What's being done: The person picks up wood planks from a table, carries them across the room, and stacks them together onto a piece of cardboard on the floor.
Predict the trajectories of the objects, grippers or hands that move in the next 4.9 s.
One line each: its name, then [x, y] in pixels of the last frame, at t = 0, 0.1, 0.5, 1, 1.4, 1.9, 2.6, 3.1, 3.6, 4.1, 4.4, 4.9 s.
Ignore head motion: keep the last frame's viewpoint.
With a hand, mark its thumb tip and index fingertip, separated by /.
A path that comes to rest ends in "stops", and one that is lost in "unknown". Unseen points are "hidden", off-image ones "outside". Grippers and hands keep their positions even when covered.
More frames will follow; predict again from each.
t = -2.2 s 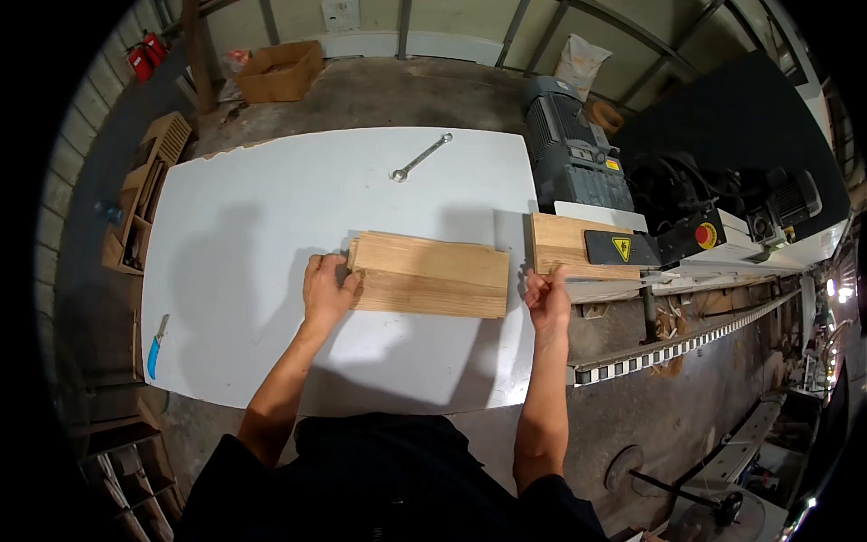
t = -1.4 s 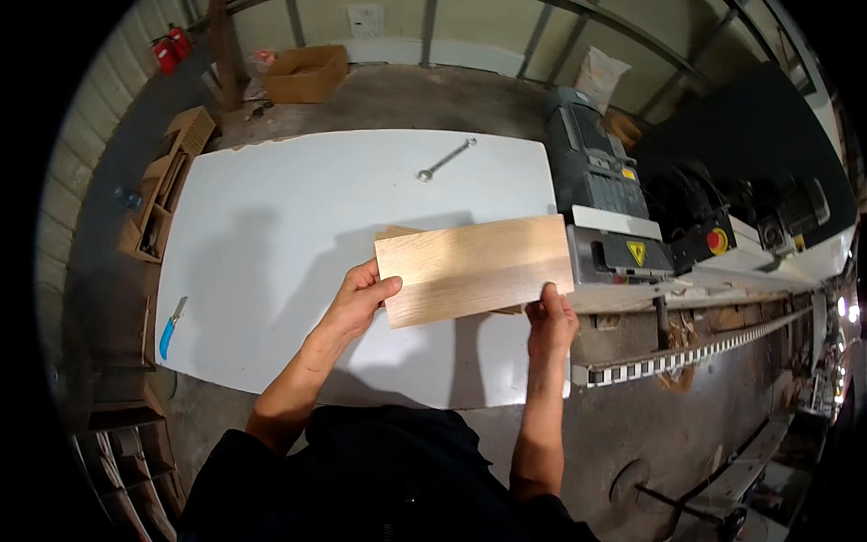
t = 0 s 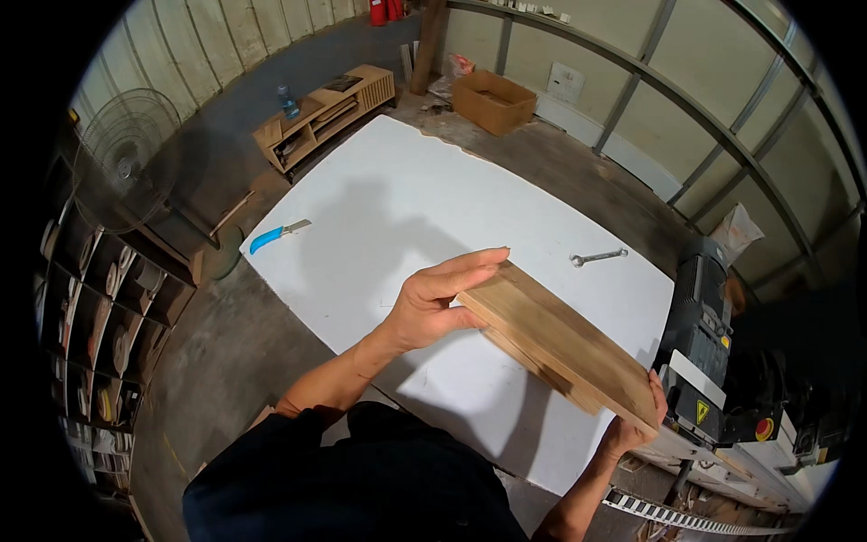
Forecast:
stack of wood planks: [542, 369] [542, 369] [542, 369] [550, 356] [553, 351] [542, 343] [511, 345] [490, 373] [487, 376] [486, 378] [487, 375] [515, 349]
wood plank: [566, 341] [566, 343] [561, 343] [559, 343] [548, 349] [528, 357] hidden hidden hidden hidden hidden hidden
left hand: [482, 330]/[497, 273] [481, 336]/[495, 278] [484, 333]/[502, 278] [524, 297]/[522, 293] [531, 310]/[513, 310] [487, 335]/[489, 298] [469, 357]/[458, 296] [449, 378]/[447, 322] [451, 381]/[448, 324] [451, 385]/[449, 327] [451, 382]/[450, 326] [466, 352]/[458, 298]
right hand: [634, 394]/[652, 381] [636, 395]/[653, 379] [628, 397]/[650, 379] [592, 393]/[594, 400] [595, 376]/[589, 384] [562, 391]/[583, 380] [547, 404]/[592, 376] [538, 426]/[584, 396] [538, 425]/[584, 391] [535, 427]/[583, 392] [539, 424]/[584, 392] [552, 403]/[585, 382]

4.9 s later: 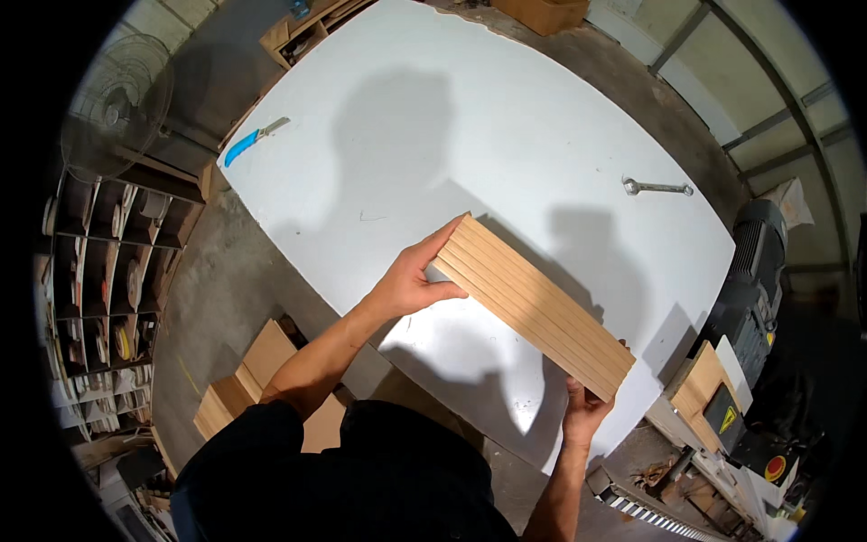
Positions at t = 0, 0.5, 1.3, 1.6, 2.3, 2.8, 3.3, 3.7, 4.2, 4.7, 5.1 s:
stack of wood planks: [534, 306] [546, 310] [555, 322] [533, 348] [262, 480] [233, 439] [241, 413] [246, 405] [244, 409] [250, 409] [252, 407]
left hand: [468, 294]/[465, 217] [459, 288]/[461, 220] [448, 272]/[468, 228] [435, 265]/[457, 233] [304, 432]/[327, 448] [265, 438]/[272, 438] [264, 416]/[271, 414] [266, 408]/[272, 407] stops
right hand: [570, 375]/[616, 352] [565, 372]/[613, 351] [559, 376]/[606, 357] [545, 386]/[590, 376] [263, 449]/[277, 456] [230, 386]/[234, 382] [238, 375]/[241, 366] [242, 373]/[244, 362] [240, 375]/[243, 369] [239, 370]/[243, 365] [237, 368]/[241, 363]

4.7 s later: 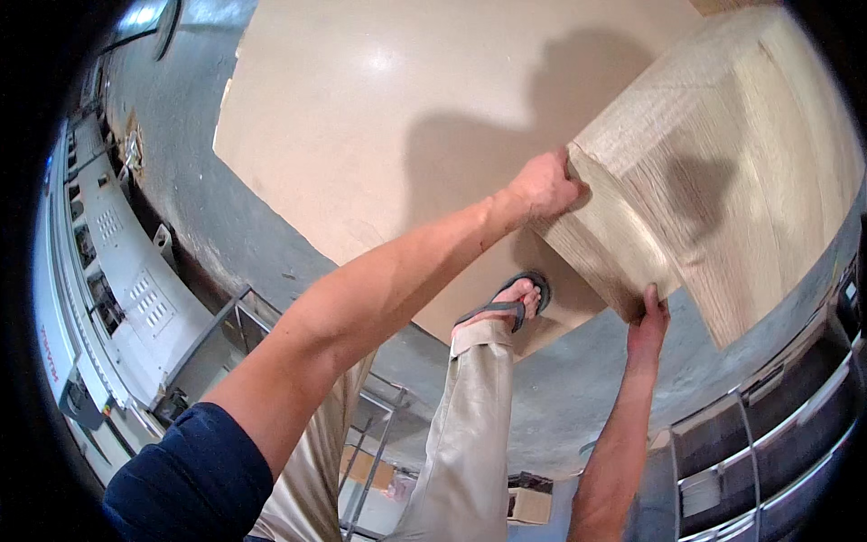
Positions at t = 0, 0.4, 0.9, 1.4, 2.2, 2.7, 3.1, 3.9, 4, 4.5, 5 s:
stack of wood planks: [607, 233] [602, 233] [606, 233] [601, 234] [603, 257] hidden hidden hidden hidden hidden hidden
wood plank: hidden hidden hidden hidden hidden [189, 438] [189, 438] [189, 436] [187, 436] [186, 442] [202, 457]
wood plank: hidden hidden hidden hidden hidden [148, 411] [148, 411] [148, 411] [148, 411] [147, 411] [164, 436]
left hand: [585, 192]/[568, 172] [586, 185]/[572, 170] [590, 191]/[574, 171] [587, 189]/[569, 159] [248, 352]/[256, 353] [268, 455]/[274, 444] [211, 460]/[212, 456] [207, 439]/[203, 436] [208, 440]/[202, 438] [196, 443]/[196, 445] [184, 442]/[187, 435]
right hand: [653, 286]/[653, 275] [663, 287]/[659, 276] [670, 289]/[658, 279] [664, 283]/[655, 281] [437, 448]/[441, 435] [385, 428]/[399, 418] [307, 389]/[325, 388] [176, 428]/[171, 424] [183, 427]/[177, 426] [163, 413]/[165, 411] [178, 438]/[180, 438]

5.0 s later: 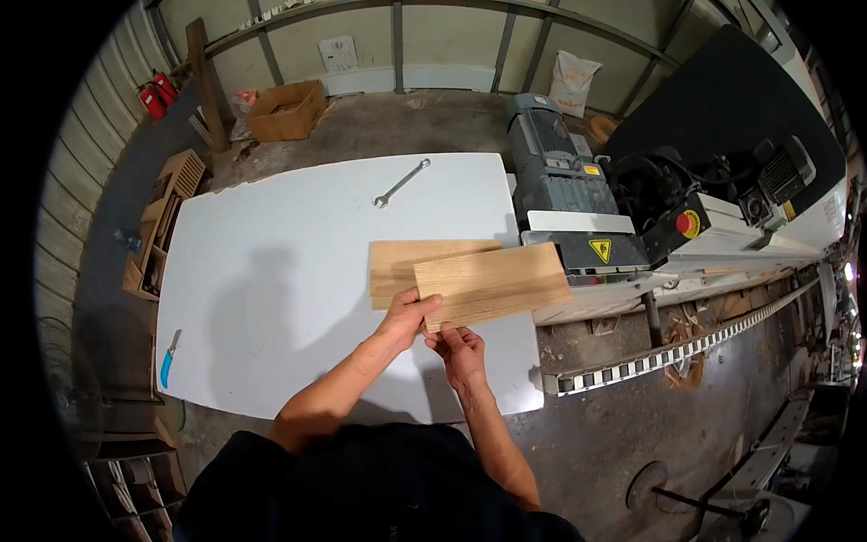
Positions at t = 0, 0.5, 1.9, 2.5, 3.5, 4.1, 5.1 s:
wood plank: [493, 286] [430, 281] [415, 295] [403, 307] stops
wood plank: hidden hidden [607, 259] [542, 276] [419, 299] [423, 314] [410, 294]
left hand: [439, 297]/[442, 293] [383, 298]/[385, 282] [355, 320]/[352, 295] [433, 319]/[436, 306] [335, 304]/[340, 286] [330, 310]/[323, 278] [309, 306]/[297, 275]
right hand: [449, 321]/[443, 325] [492, 299]/[488, 303] [494, 320]/[495, 314] [506, 302]/[503, 301] [513, 323]/[518, 311] [525, 318]/[529, 303] [527, 281]/[536, 256]

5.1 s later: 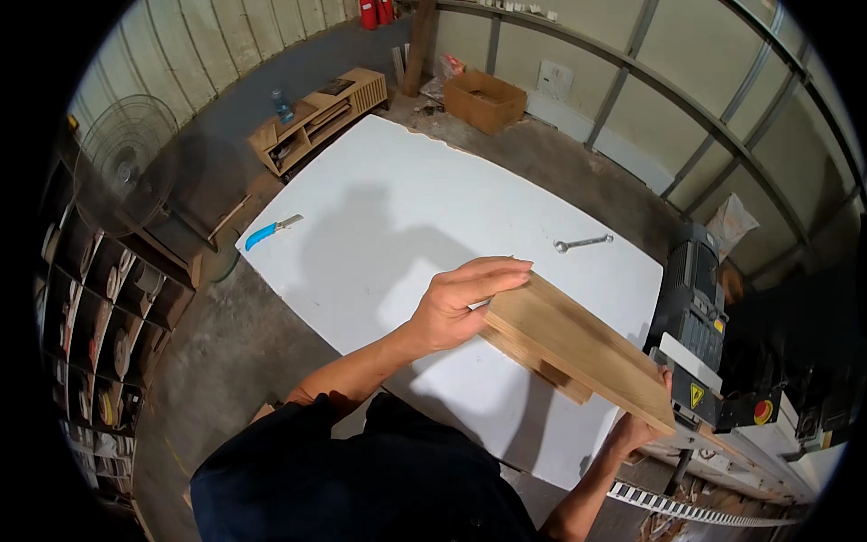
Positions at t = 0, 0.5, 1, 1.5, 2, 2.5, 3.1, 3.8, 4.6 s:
wood plank: [583, 347] [586, 311] [559, 324] [551, 347] [531, 328] hidden hidden hidden hidden
wood plank: hidden hidden [672, 385] [671, 382] [620, 373] [565, 349] [574, 353] [566, 342] [564, 362]
left hand: [509, 306]/[528, 277] [479, 268]/[509, 239] [496, 287]/[503, 272] [508, 308]/[503, 287] [563, 363]/[565, 357] [496, 323]/[509, 314] [483, 310]/[499, 293] [465, 289]/[474, 284] [470, 304]/[482, 297]
right hand: [647, 386]/[664, 370] [664, 355]/[690, 330] [604, 371]/[603, 377] [633, 387]/[616, 393] [576, 389]/[570, 389] [603, 404]/[598, 402] [629, 383]/[628, 379] [639, 381]/[644, 364] [655, 390]/[640, 389]

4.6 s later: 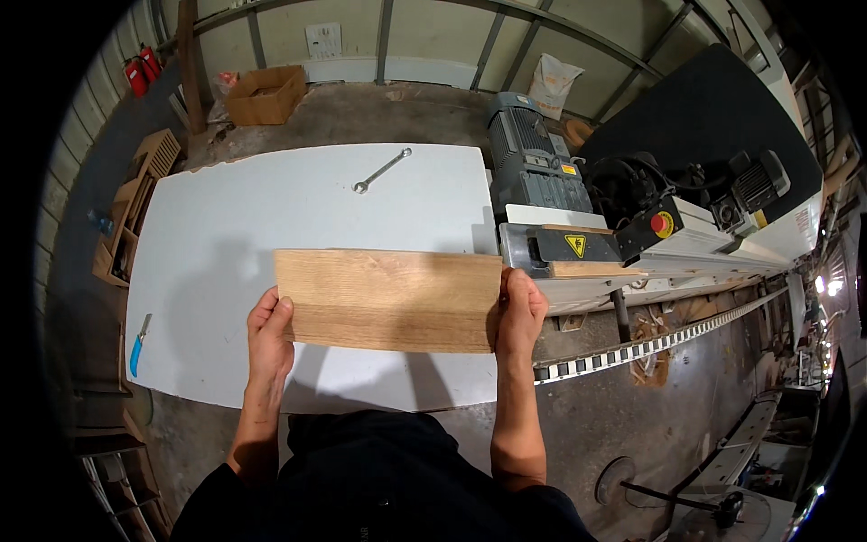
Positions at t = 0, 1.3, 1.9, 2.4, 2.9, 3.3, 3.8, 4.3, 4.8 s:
wood plank: [389, 299] [329, 261] [329, 261] [329, 261] hidden hidden hidden hidden hidden
wood plank: [593, 264] [490, 267] [450, 267] [448, 259] [405, 276] [394, 289] [395, 286] [403, 287] [403, 287]
left hand: [286, 299]/[296, 284] [415, 295]/[408, 273] [343, 263]/[358, 269] [353, 284]/[367, 268] [313, 280]/[324, 267] [317, 270]/[326, 263] [331, 267]/[327, 256] [370, 291]/[347, 258] [369, 290]/[347, 258]
right hand: [511, 269]/[495, 277] [451, 305]/[447, 303] [387, 337]/[384, 334] [385, 337]/[382, 331] [507, 295]/[496, 286] [479, 297]/[472, 304] [465, 295]/[475, 300] [478, 280]/[473, 293] [477, 264]/[468, 278]

